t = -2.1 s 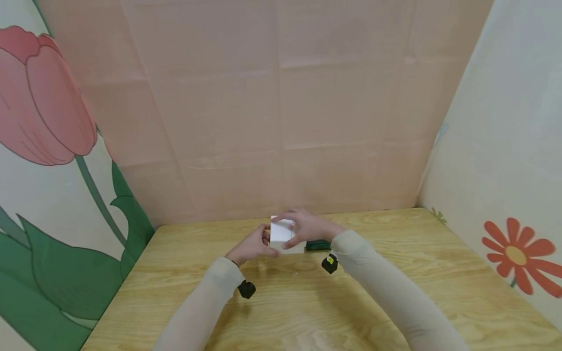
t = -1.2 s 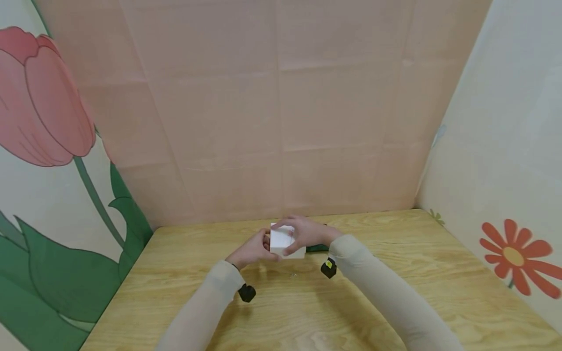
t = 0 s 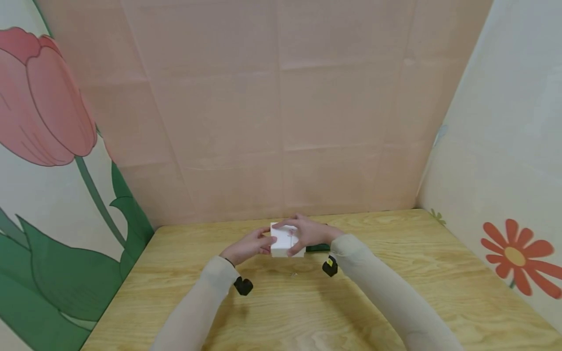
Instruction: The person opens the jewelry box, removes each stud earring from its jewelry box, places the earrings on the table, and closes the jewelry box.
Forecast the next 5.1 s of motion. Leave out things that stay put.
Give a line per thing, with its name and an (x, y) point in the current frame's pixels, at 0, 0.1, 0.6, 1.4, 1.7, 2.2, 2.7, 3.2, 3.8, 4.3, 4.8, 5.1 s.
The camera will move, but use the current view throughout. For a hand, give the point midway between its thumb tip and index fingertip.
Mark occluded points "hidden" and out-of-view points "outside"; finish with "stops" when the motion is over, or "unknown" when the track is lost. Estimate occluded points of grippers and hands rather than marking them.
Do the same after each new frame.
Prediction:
white jewelry box: (286, 241) (285, 239) (278, 234) (273, 251) stops
dark green jewelry box lid: (318, 247) (318, 247) (318, 247) (318, 247) (318, 247) (318, 247) (318, 247) (318, 247) (318, 247) (318, 247) (323, 234) (325, 234)
left hand: (284, 233) (283, 232) (278, 230) (274, 249) (274, 251) (274, 251) (268, 233) (285, 217) (308, 215) (320, 229) (326, 237) (325, 237)
right hand: (290, 242) (290, 240) (284, 235) (278, 251) (277, 252) (277, 252) (282, 237) (306, 229) (327, 220) (328, 225) (328, 236) (328, 237)

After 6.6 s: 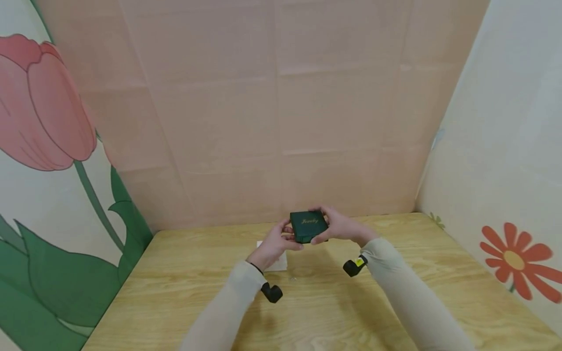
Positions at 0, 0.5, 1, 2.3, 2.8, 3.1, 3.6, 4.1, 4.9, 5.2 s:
dark green jewelry box lid: (309, 223) (306, 223) (303, 222) (304, 220) (326, 200) (337, 209) (347, 233) (348, 235) stops
dark green jewelry box base: (307, 241) (305, 241) (304, 240) (305, 241) (301, 231) (301, 232) stops
right hand: (320, 226) (317, 226) (315, 225) (314, 221) (335, 203) (346, 212) (358, 233) (359, 237) (358, 240) (357, 236)

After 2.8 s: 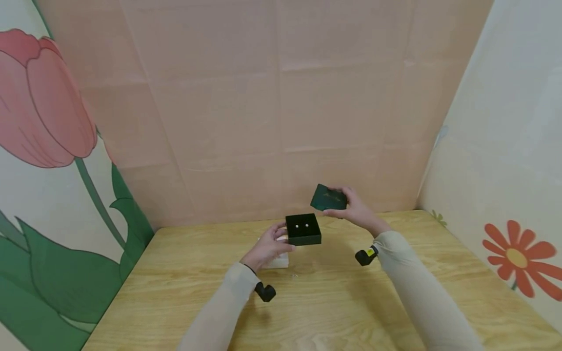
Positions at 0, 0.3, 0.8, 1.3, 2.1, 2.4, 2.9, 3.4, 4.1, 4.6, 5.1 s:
dark green jewelry box lid: (328, 198) (340, 207) (349, 230) (350, 233) (350, 236) (351, 236) (355, 242) stops
dark green jewelry box base: (303, 229) (303, 230) (303, 232) (305, 232) (305, 233) (304, 233) (305, 233) (319, 241) (333, 261) stops
pearl stud earring: (306, 225) (307, 227) (307, 228) (308, 228) (308, 229) (308, 229) (309, 228) (324, 237) (337, 259) stops
pearl stud earring: (297, 226) (297, 227) (297, 229) (299, 229) (299, 229) (298, 229) (298, 229) (313, 236) (329, 256) stops
left hand: (303, 234) (303, 235) (303, 237) (304, 236) (304, 237) (303, 237) (304, 236) (318, 244) (333, 264) (332, 263) (329, 267)
right hand: (337, 201) (348, 210) (360, 231) (360, 235) (360, 238) (358, 233) (352, 217) (351, 220) (352, 224) (349, 227) (349, 228)

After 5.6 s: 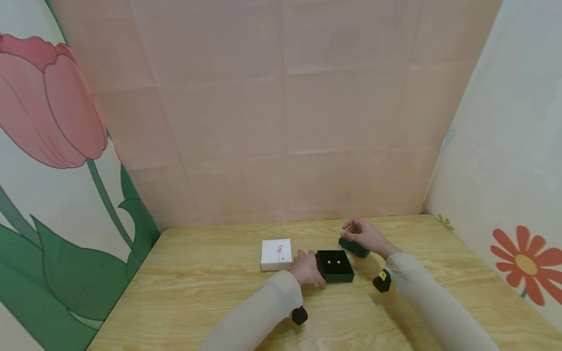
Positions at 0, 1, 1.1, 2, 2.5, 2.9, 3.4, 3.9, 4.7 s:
pearl stud earring: (338, 262) (338, 263) (338, 263) (338, 263) (338, 263) (338, 262) (338, 261) (338, 258) (354, 248)
right hand: (353, 232) (353, 236) (352, 239) (347, 262) (347, 263) (348, 264) (348, 262) (349, 257) (364, 249)

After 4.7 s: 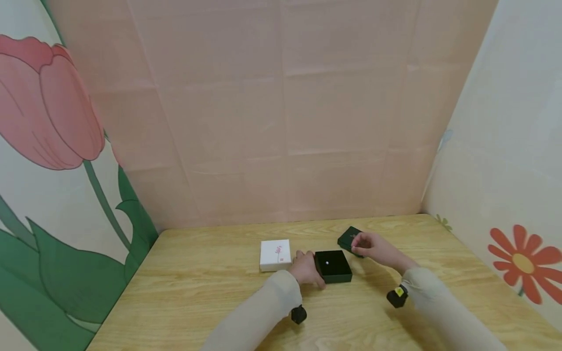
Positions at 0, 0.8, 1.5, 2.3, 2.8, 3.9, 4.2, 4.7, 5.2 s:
pearl stud earring: (353, 248) (354, 268) (354, 268) (354, 269) (362, 275) stops
right hand: (363, 249) (364, 269) (364, 270) (363, 270) (363, 270) (347, 248) (339, 254) (338, 262) (338, 263)

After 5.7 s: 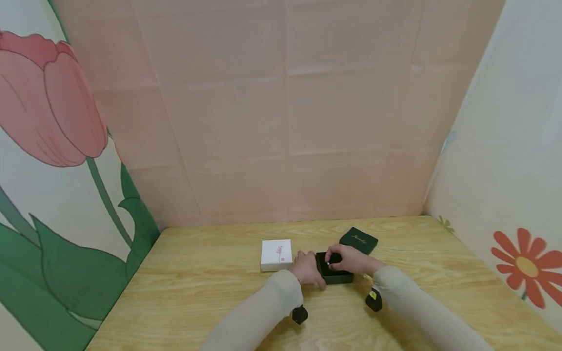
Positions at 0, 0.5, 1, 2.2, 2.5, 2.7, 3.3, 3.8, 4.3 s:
pearl stud earring: (328, 263) (329, 264) (329, 263) (360, 256) (361, 262) (361, 264) stops
right hand: (338, 265) (338, 264) (339, 264) (371, 256) (372, 262) (372, 266) stops

